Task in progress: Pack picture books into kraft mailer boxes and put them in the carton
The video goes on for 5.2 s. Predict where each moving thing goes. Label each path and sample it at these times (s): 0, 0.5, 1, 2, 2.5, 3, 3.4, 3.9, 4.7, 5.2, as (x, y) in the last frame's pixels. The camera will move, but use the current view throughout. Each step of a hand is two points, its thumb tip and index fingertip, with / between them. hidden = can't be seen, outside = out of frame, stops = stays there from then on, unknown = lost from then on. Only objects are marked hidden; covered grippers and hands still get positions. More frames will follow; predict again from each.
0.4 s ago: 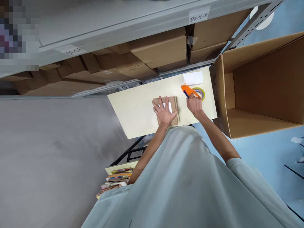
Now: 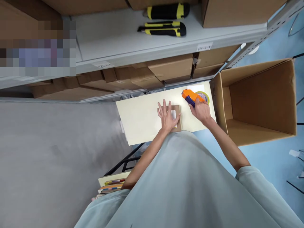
small kraft mailer box with white label: (171, 118) (165, 122) (165, 122) (170, 118) (169, 118) (171, 117) (173, 116) (164, 116) (159, 116) (165, 114)
orange and blue tape dispenser: (195, 98) (124, 39) (95, 21) (100, 29) stops
left hand: (179, 113)/(171, 101) (127, 81)/(121, 53) (104, 59)/(90, 29) (167, 128)/(165, 125) (167, 128)/(165, 125) unknown
right hand: (189, 103)/(195, 99) (128, 62)/(132, 45) (101, 40)/(111, 33) unknown

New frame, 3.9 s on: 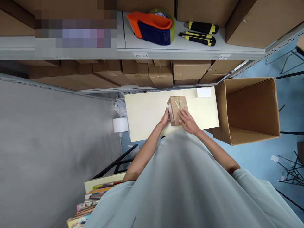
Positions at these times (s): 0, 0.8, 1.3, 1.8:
small kraft mailer box with white label: (178, 110) (173, 110) (178, 110) (187, 113)
left hand: (166, 107)/(173, 110) (173, 112)/(167, 103) (165, 114)/(166, 115) (177, 117)/(179, 114)
right hand: (180, 119)/(177, 112) (173, 117)/(171, 111) (176, 122)/(179, 110) unknown

